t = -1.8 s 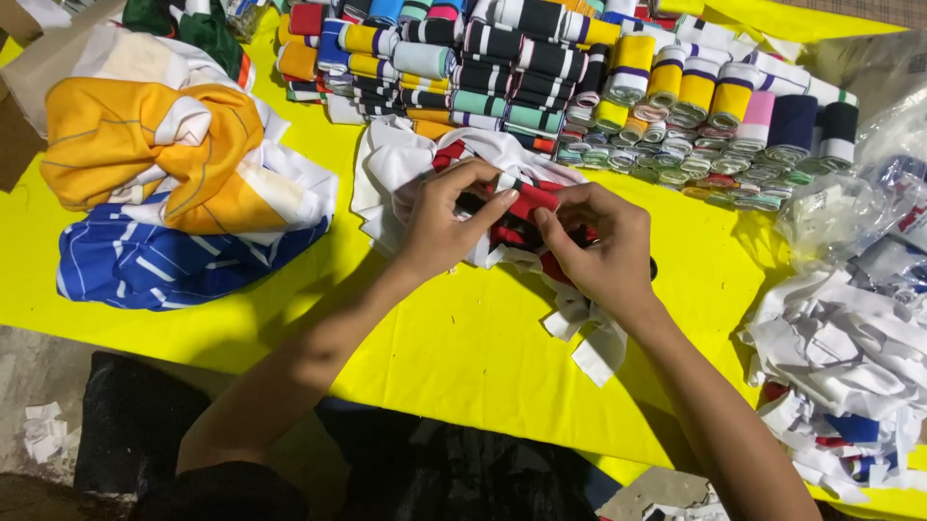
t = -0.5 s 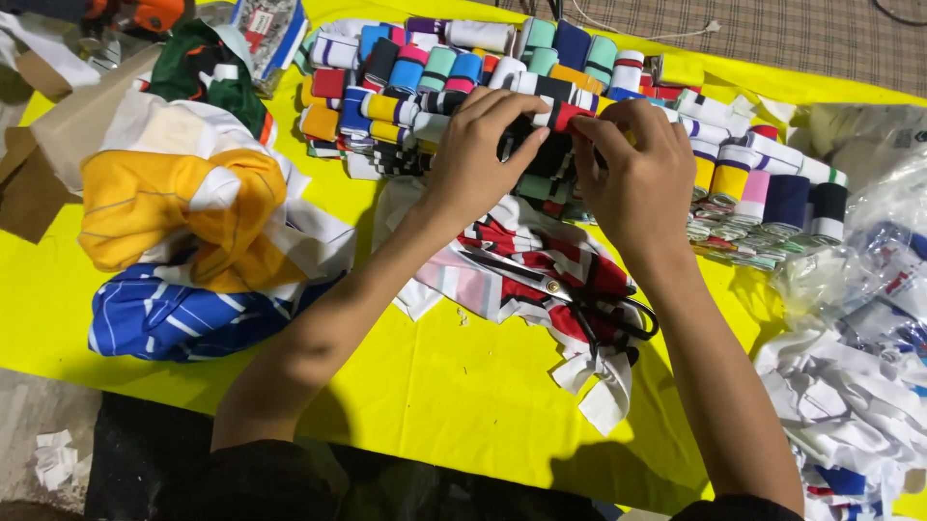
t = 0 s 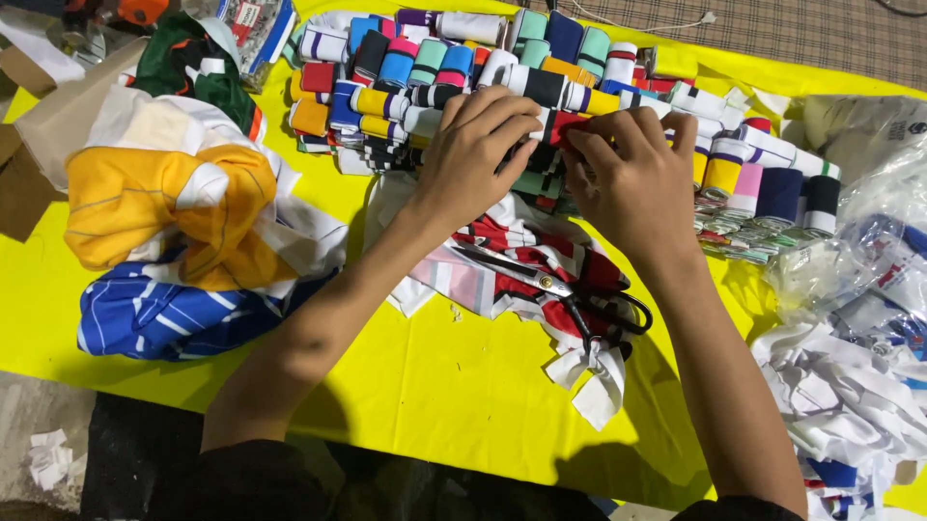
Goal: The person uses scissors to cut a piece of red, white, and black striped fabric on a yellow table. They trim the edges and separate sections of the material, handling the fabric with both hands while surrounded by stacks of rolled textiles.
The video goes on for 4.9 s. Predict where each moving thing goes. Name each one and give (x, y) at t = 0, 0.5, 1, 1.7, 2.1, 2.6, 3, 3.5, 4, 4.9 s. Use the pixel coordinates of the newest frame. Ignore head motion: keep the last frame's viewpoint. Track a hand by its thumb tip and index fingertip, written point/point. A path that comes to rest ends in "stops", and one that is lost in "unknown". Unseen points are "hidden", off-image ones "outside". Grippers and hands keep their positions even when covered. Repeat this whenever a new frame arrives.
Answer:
black-handled scissors: (550, 284) (550, 284) (550, 284) (550, 284) (550, 284) (550, 284) (552, 293) (598, 325) (623, 323) (711, 422)
red, white and black striped fabric: (514, 263) (514, 263) (514, 263) (514, 263) (514, 263) (514, 263) (516, 267) (520, 271) (514, 296) (526, 321)
white fabric scrap strip: (592, 382) (592, 382) (592, 382) (592, 382) (592, 382) (592, 382) (592, 382) (612, 400) (641, 389) (684, 390)
left hand: (532, 140)/(540, 122) (531, 140)/(548, 121) (512, 247)/(514, 224) (502, 240)/(507, 230) (516, 240)/(516, 233) (519, 248)/(515, 239) (511, 249)/(509, 244) (481, 222)/(487, 224) (483, 306)/(480, 247) (520, 306)/(537, 289)
right hand: (567, 150)/(573, 132) (573, 149)/(565, 127) (572, 280)/(578, 267) (567, 291)/(576, 270) (570, 293)/(579, 273) (564, 304)/(572, 277) (561, 325)/(579, 288) (600, 347)/(620, 306) (622, 322)/(644, 304) (562, 344)/(572, 318)

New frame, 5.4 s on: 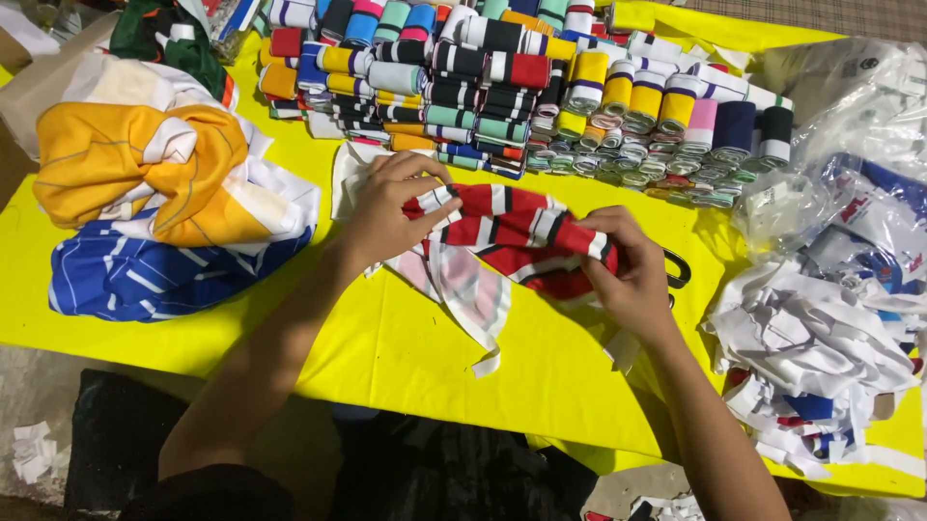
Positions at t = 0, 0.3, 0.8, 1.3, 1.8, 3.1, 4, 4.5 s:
red, white and black striped fabric: (500, 243) (483, 237) (479, 233) (485, 235) (489, 228) (486, 218) (485, 210) (498, 205)
left hand: (457, 201)/(450, 193) (436, 163)/(436, 215) (476, 268)/(481, 218) (460, 206)/(456, 179) (442, 198)/(454, 198) (456, 212)/(461, 201) (442, 145)/(434, 154) (459, 229)/(414, 143)
right hand: (581, 251)/(575, 228) (506, 313)/(518, 283) (533, 265)/(536, 246) (584, 227)/(569, 213) (507, 295)/(575, 184) (546, 254)/(551, 204) (565, 243)/(632, 171) (513, 278)/(514, 269)

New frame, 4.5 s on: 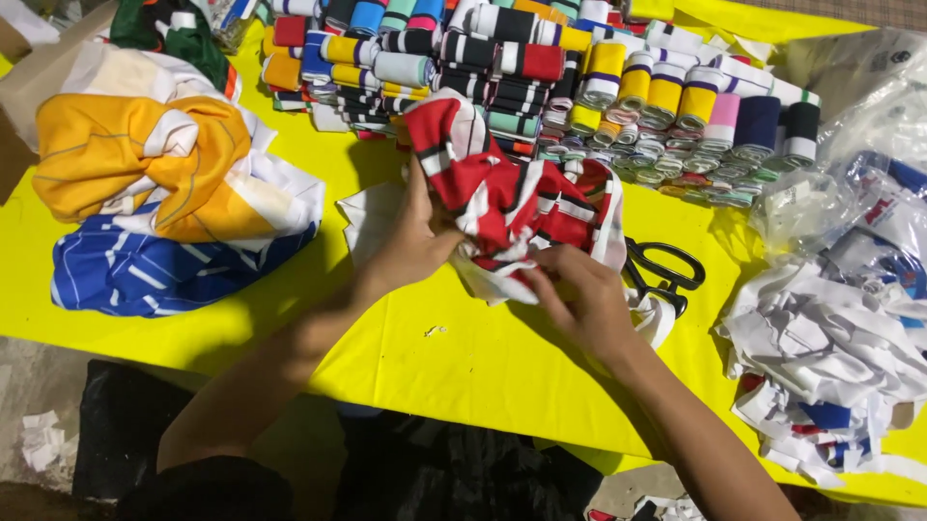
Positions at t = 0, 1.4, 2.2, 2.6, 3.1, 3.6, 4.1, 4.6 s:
left hand: (467, 224)/(422, 135) (498, 304)/(514, 252) (507, 289)/(515, 262) (508, 292)/(503, 292) (503, 265)/(523, 287) (504, 245)/(500, 217) (506, 261)/(509, 233) (487, 252)/(500, 222)
right hand: (522, 276)/(524, 267) (593, 226)/(558, 246) (518, 277)/(529, 277) (540, 268)/(538, 260) (546, 272)/(539, 267) (536, 268)/(552, 254) (544, 263)/(555, 260) (519, 268)/(532, 273)

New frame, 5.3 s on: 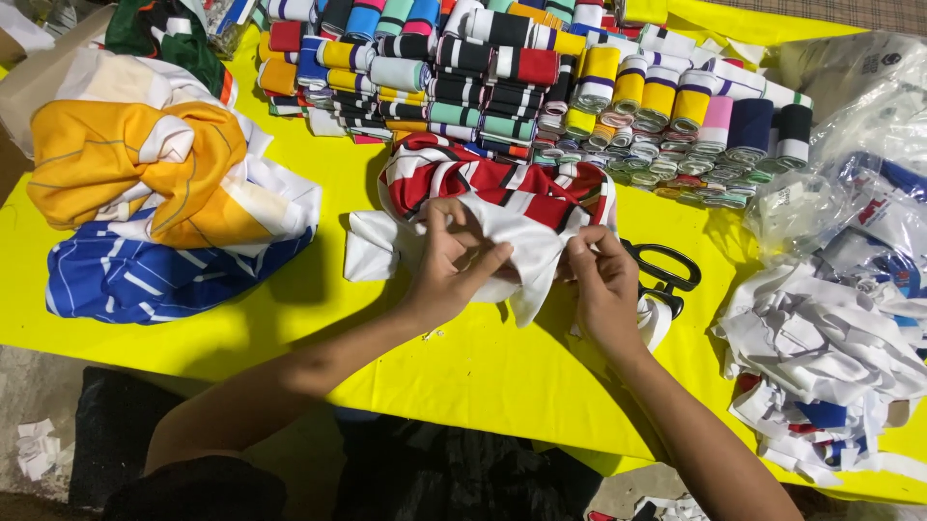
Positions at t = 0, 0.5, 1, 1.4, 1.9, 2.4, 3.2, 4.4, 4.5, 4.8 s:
black-handled scissors: (640, 263) (640, 263) (633, 270) (634, 279) (612, 291) (594, 278) (599, 289) (539, 173) (542, 174) (577, 187)
red, white and black striped fabric: (501, 214) (500, 213) (504, 214) (506, 215) (503, 210) (495, 217) (485, 214) (462, 207) (461, 205) (471, 205)
white fabric scrap strip: (653, 321) (653, 321) (653, 321) (628, 340) (599, 361) (595, 358) (627, 377) (560, 279) (559, 280) (583, 288)
left hand: (506, 250)/(470, 220) (506, 231)/(515, 208) (507, 248)/(513, 199) (494, 241)/(496, 177) (575, 335)/(614, 296) (541, 345)/(576, 300) (484, 206)/(464, 146) (493, 247)/(504, 217) (489, 237)/(499, 210) (480, 228)/(486, 198)
right hand: (577, 239)/(566, 245) (586, 244)/(583, 249) (649, 322)/(666, 282) (646, 320)/(658, 293) (611, 339)/(628, 303) (608, 339)/(622, 303) (611, 352)/(618, 331) (528, 268)/(541, 255) (531, 271)/(544, 255) (555, 269)/(573, 251)

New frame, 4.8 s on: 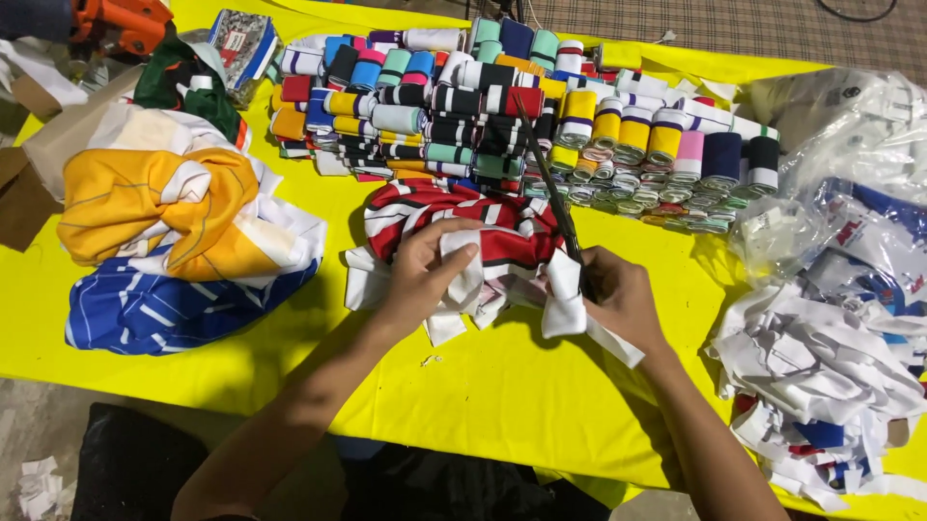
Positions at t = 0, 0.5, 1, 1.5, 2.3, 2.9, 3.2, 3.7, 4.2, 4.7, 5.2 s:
black-handled scissors: (562, 217) (532, 228) (532, 242) (540, 238) (541, 242) (549, 261) (523, 275) (550, 293) (538, 300) (536, 297) (534, 293)
white fabric scrap strip: (572, 311) (537, 314) (540, 319) (546, 320) (550, 328) (600, 359) (605, 366) (637, 379) (613, 397) stops
left hand: (475, 257)/(481, 230) (504, 284)/(514, 252) (511, 280)/(520, 250) (523, 271)/(529, 243) (513, 278)/(527, 269) (492, 246)/(489, 208) (480, 227)/(475, 174) (467, 217)/(460, 152) (499, 255)/(472, 167) (506, 263)/(468, 170) (504, 262)/(466, 165)
right hand: (549, 295)/(566, 278) (523, 295)/(536, 279) (530, 300)/(542, 285) (533, 298)/(544, 284) (536, 303)/(544, 283) (544, 327)/(561, 313) (572, 342)/(550, 344) (598, 355)/(573, 369) (579, 372)/(563, 381) stops

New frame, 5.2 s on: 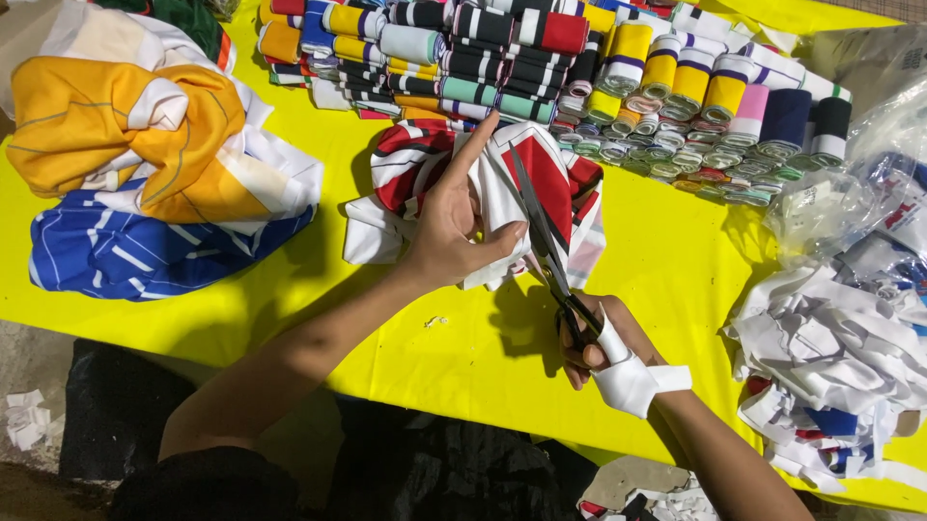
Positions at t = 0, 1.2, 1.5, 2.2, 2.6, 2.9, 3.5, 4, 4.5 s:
white fabric scrap strip: (629, 381) (613, 382) (613, 384) (605, 384) (603, 382) (603, 382) (608, 380) (608, 378) (616, 377)
left hand: (524, 230)/(489, 110) (527, 237)/(491, 111) (529, 242)/(491, 114) (532, 246)/(489, 116) (530, 244)/(488, 113) (530, 246)/(486, 113) (525, 244)/(486, 116) (524, 244)/(485, 117) (476, 183)/(477, 116)
right hand: (596, 358)/(570, 358) (567, 347)/(567, 356) (568, 347)/(567, 356) (559, 342)/(560, 347) (553, 339)/(557, 344) (554, 337)/(559, 344) (560, 335)/(569, 342) (555, 329)/(570, 342) (567, 335)/(573, 350)

